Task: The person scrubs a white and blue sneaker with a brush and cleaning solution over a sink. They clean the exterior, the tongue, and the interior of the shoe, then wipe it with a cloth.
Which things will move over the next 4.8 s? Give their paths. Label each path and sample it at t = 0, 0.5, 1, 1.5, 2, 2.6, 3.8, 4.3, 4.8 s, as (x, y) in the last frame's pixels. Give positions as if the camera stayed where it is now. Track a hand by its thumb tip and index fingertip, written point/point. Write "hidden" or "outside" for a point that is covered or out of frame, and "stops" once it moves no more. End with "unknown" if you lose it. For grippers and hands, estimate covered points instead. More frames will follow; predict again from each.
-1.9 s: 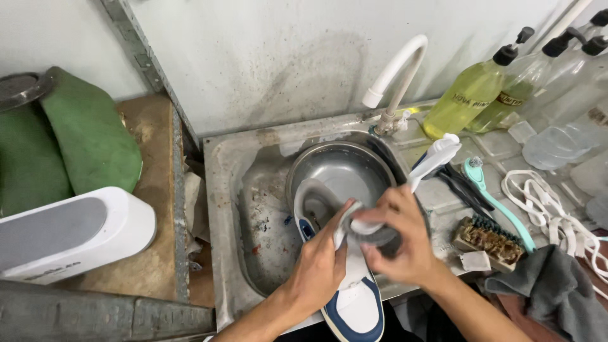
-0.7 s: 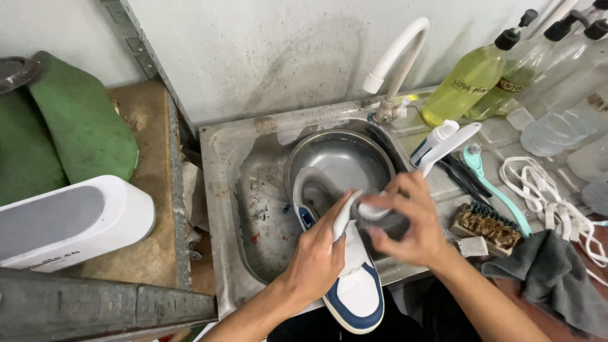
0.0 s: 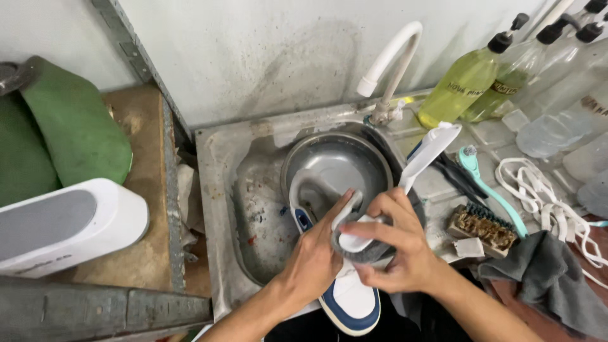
white long-handled sponge brush: (401, 192) (408, 189) (438, 152) (424, 162) (403, 159) (415, 144) (377, 176) (377, 173) (437, 108)
left hand: (347, 244)/(350, 201) (341, 240)/(356, 203) (345, 230)/(356, 209) (344, 227)/(347, 194) (350, 241)/(360, 210) (349, 237)/(341, 188) (369, 260)/(335, 190) (375, 267)/(327, 187) (344, 246)/(327, 183)
right hand: (353, 262)/(344, 233) (361, 267)/(348, 230) (395, 212)/(384, 188) (365, 215)/(362, 194) (350, 237)/(341, 205) (368, 244)/(349, 211) (363, 271)/(348, 254) (355, 275)/(344, 253) (378, 188)/(370, 163)

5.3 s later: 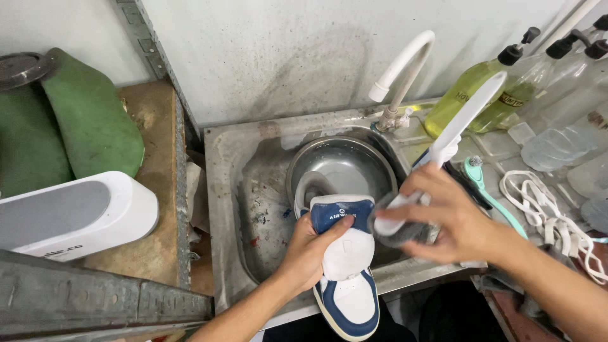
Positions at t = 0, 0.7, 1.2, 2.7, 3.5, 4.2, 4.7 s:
white long-handled sponge brush: (435, 160) (424, 185) (444, 178) (450, 167) (453, 162) (424, 194) (439, 220)
left hand: (351, 226)/(355, 217) (350, 225)/(353, 227) (351, 231)/(355, 221) (355, 235)/(357, 230) (347, 221)/(350, 222) (354, 247)/(349, 204) (355, 260)/(364, 209)
right hand: (395, 251)/(380, 222) (390, 291)/(361, 259) (389, 281)/(370, 246) (390, 243)/(376, 223) (384, 250)/(374, 213) (359, 257)/(356, 229) (367, 286)/(358, 247)

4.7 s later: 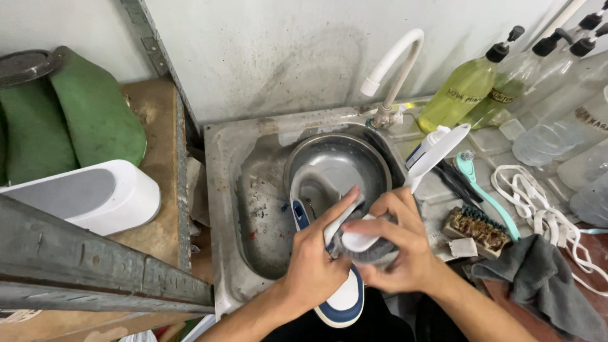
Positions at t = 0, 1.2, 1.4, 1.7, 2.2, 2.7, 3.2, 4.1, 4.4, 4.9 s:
white and blue sneaker: (331, 247) (335, 250) (333, 250) (334, 249) (329, 249) (331, 247) (330, 282) (319, 255) (324, 255) (325, 253)
white long-handled sponge brush: (409, 187) (425, 184) (409, 184) (409, 174) (414, 186) (338, 193) stops
grey cloth: (540, 277) (540, 277) (540, 277) (540, 277) (540, 277) (528, 274) (388, 226) (315, 240) (336, 240) (340, 228)
left hand: (347, 247)/(354, 197) (340, 240)/(347, 200) (335, 237)/(336, 197) (332, 230)/(335, 194) (328, 232)/(327, 197) (342, 232)/(330, 187) (294, 218)/(340, 197) (301, 220)/(330, 243) (313, 234)/(319, 200) (355, 263)/(338, 267)
right hand: (357, 268)/(349, 233) (352, 245)/(354, 218) (347, 247)/(343, 220) (351, 225)/(347, 202) (368, 218)/(375, 200) (547, 280)/(568, 272) (369, 298)/(339, 267) (305, 253)/(326, 217) (335, 222)/(350, 227) (350, 204)/(363, 221)

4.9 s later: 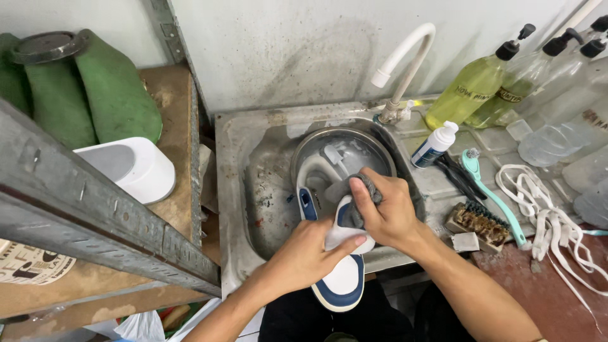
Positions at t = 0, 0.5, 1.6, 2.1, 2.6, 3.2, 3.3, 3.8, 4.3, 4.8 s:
grey cloth: (355, 195) (395, 158) (379, 194) hidden hidden (569, 275) stops
left hand: (361, 245)/(344, 249) (350, 235)/(324, 249) (335, 216)/(347, 216) (316, 212)/(329, 210) (331, 229)/(336, 221) (290, 211)/(289, 197) (291, 211)/(288, 196) (335, 233)/(331, 206) (356, 242)/(349, 213) (331, 222)/(334, 205)
right hand: (360, 187)/(371, 205) (436, 135)/(420, 154) (376, 173)/(378, 200) unknown

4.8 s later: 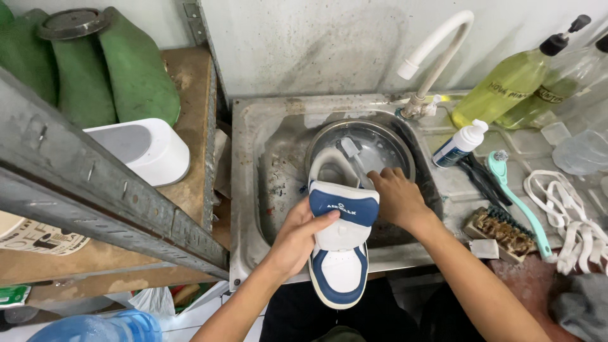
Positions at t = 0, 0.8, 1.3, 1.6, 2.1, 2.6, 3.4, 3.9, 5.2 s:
white long-handled sponge brush: (363, 175) (404, 158) (458, 154) (542, 135) (572, 123) (480, 155) (527, 152) (479, 177) (487, 174)
left hand: (342, 218)/(346, 200) (362, 231)/(344, 209) (371, 239)/(351, 230) (354, 212)/(356, 205) (363, 229)/(362, 185) (374, 235)/(382, 220) (373, 230)/(378, 205) (381, 242)/(382, 206) (368, 234)/(367, 200)
right hand: (378, 203)/(371, 186) (411, 181)/(410, 174) (464, 176)/(461, 186) (506, 178)/(503, 176) (535, 172)/(530, 171) (476, 182)/(472, 192) (409, 250)/(417, 212) (364, 270)/(370, 236) (368, 258)/(372, 229)

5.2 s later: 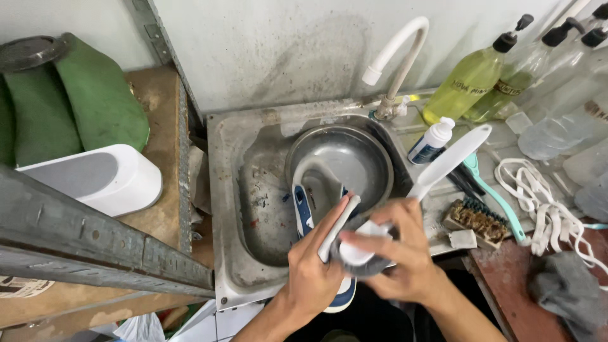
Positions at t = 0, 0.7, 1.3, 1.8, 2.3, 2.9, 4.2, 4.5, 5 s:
white and blue sneaker: (323, 236) (323, 242) (320, 241) (319, 239) (320, 241) (312, 242) (321, 239) stops
white long-handled sponge brush: (410, 198) (430, 190) (422, 171) (345, 183) stops
grey cloth: (566, 289) (566, 289) (566, 289) (566, 289) (569, 219) (293, 254) (554, 286) (558, 298) (558, 298)
left hand: (347, 244)/(343, 210) (344, 245)/(343, 222) (333, 239)/(338, 212) (337, 233)/(337, 200) (352, 250)/(347, 210) (342, 278)/(320, 219) (322, 242)/(335, 243) (328, 246)/(335, 248) (319, 238)/(331, 240)
right hand: (349, 266)/(351, 238) (362, 252)/(367, 218) (363, 208)/(372, 188) (556, 243)/(585, 234) (571, 290)/(577, 264) (319, 233)/(327, 237) (539, 267)/(561, 263) (349, 258)/(360, 200) (393, 193)/(364, 207)

